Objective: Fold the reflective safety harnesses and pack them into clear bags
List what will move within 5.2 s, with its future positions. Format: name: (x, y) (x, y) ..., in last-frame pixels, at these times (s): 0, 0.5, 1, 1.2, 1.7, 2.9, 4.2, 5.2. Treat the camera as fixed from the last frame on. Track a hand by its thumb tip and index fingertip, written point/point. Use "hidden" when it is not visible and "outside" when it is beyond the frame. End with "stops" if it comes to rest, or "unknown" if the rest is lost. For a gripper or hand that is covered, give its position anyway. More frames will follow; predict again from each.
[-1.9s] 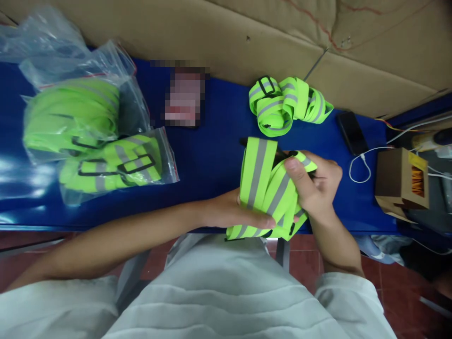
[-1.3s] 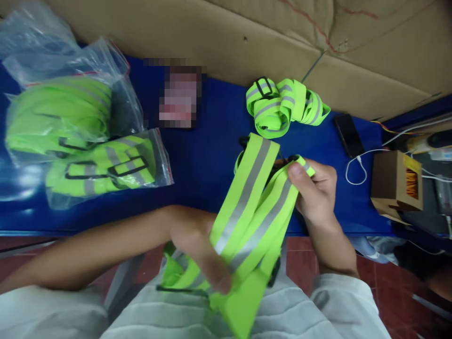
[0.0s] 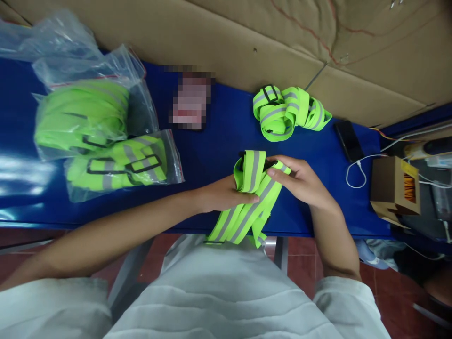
neon green reflective safety harness: (251, 196) (252, 194) (252, 192) (250, 192) (245, 190) (244, 186) (242, 192) (248, 193)
left hand: (264, 201)/(265, 189) (267, 171)/(263, 171) (259, 160)/(262, 169) (260, 160)/(259, 168) (259, 162)/(261, 160) (265, 183)/(265, 182) (263, 193)/(262, 187) (268, 210)/(271, 205)
right hand: (265, 174)/(259, 165) (267, 169)/(261, 157) (262, 159)/(270, 168) (264, 155)/(265, 159) (264, 148)/(252, 144) (272, 150)/(273, 162) (247, 175)/(250, 171) (260, 171)/(263, 169)

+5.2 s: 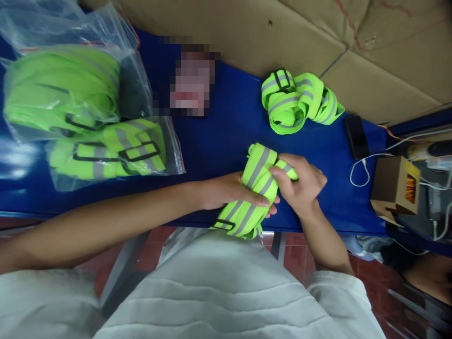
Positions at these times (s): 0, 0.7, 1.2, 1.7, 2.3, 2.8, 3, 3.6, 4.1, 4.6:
neon green reflective safety harness: (254, 188) (256, 188) (253, 191) (251, 195) (248, 191) (251, 191) (251, 189) (253, 190) (249, 192) (248, 197)
left hand: (276, 208)/(278, 202) (275, 201)/(276, 201) (272, 203)/(272, 206) (266, 204)/(259, 204) (269, 199)/(267, 197) (271, 194)/(269, 191) (273, 195)/(270, 189) (273, 209)/(271, 208) (268, 206)/(268, 209) (270, 208)/(269, 208)
right hand: (269, 165)/(271, 163) (277, 140)/(268, 155) (265, 164)/(260, 151) (254, 202)/(245, 159) (261, 168)/(259, 162) (277, 154)/(266, 155) (277, 148)/(267, 153) (275, 153)/(270, 154) (272, 151)/(261, 155) (253, 189)/(249, 151)

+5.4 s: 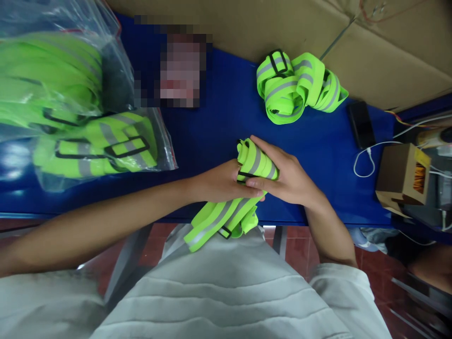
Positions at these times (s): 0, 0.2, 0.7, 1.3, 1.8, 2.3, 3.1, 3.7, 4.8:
neon green reflective safety harness: (242, 191) (240, 191) (241, 191) (237, 191) (242, 190) (248, 188) (250, 187) (252, 189) (290, 160)
left hand: (266, 196)/(265, 192) (265, 193)/(263, 189) (267, 198)/(267, 189) (269, 193)/(265, 196) (270, 202)/(275, 196) (271, 202)/(283, 194) (271, 205)/(270, 199) (269, 203)/(281, 203) (266, 166)/(258, 160)
right hand: (247, 185)/(248, 137) (246, 183)/(250, 133) (246, 181)/(246, 136) (250, 171)/(249, 139) (258, 158)/(258, 157) (264, 149)/(260, 150) (274, 135)/(258, 152) (263, 160)/(260, 154) (334, 106)/(312, 104)

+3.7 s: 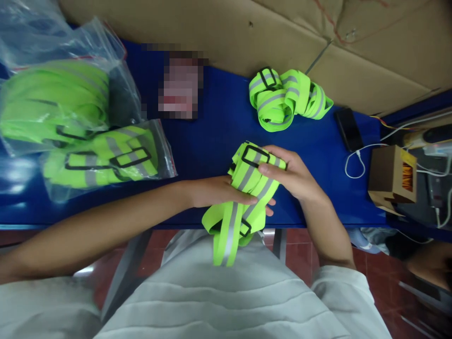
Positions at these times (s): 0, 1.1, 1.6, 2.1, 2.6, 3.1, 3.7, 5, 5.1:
neon green reflective safety harness: (247, 192) (282, 164) (276, 164) (256, 187) (254, 182) (252, 180) (253, 175) (244, 190) (244, 192)
left hand: (263, 204)/(276, 204) (259, 170)/(252, 165) (255, 161)/(259, 148) (263, 202)/(263, 190) (263, 192)/(264, 182) (262, 198)/(259, 190) (249, 152)/(240, 135) (251, 207)/(251, 193) (254, 206)/(257, 190)
right hand: (256, 165)/(253, 160) (318, 115)/(299, 113) (304, 123)/(286, 128) (269, 148)/(267, 149) (270, 147)/(266, 141) (267, 150)/(266, 142) (278, 131)/(264, 137) (262, 171)/(262, 146) (260, 170)/(260, 146)

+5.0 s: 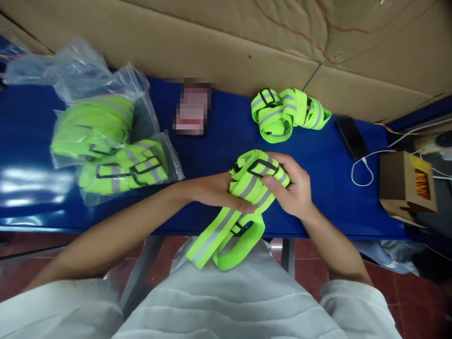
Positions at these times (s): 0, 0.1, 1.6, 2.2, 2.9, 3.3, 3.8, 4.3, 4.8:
left hand: (253, 214)/(253, 201) (256, 214)/(260, 198) (261, 212)/(262, 214) (260, 212)/(260, 207) (264, 206)/(265, 192) (263, 206)/(263, 196) (265, 211)/(266, 204) (262, 210)/(259, 200) (263, 208)/(256, 200)
right hand: (262, 180)/(261, 158) (260, 179)/(260, 158) (260, 157)/(255, 165) (246, 197)/(247, 155) (245, 182)/(246, 162) (248, 179)/(248, 164) (248, 179)/(253, 156) (251, 175)/(251, 163) (249, 178)/(250, 163)

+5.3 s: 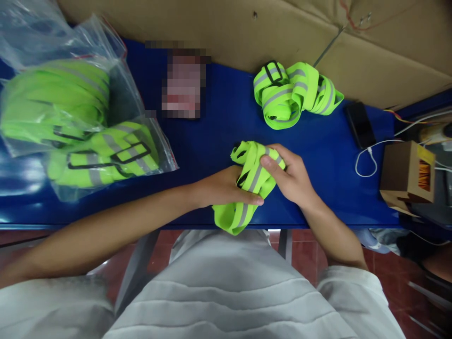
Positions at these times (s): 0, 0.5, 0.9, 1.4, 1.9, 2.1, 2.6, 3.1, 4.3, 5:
neon green reflective safety harness: (249, 183) (267, 178) (269, 163) (268, 158) (269, 157) (266, 156) (274, 144) (274, 148) (265, 167) (269, 166)
left hand: (270, 203)/(262, 190) (271, 210)/(270, 199) (255, 190)/(252, 180) (260, 182)/(261, 173) (260, 181)/(255, 175) (263, 177)/(257, 174) (255, 139)/(248, 132) (262, 149)/(243, 165) (271, 211)/(265, 185) (267, 196)/(263, 190)
right hand: (264, 158)/(261, 158) (281, 136)/(257, 148) (292, 139)/(282, 156) (290, 128)/(265, 131) (296, 126)/(272, 127) (292, 123)/(269, 128) (305, 119)/(284, 118) (308, 123)/(288, 121) (278, 163)/(275, 147) (287, 164)/(281, 147)

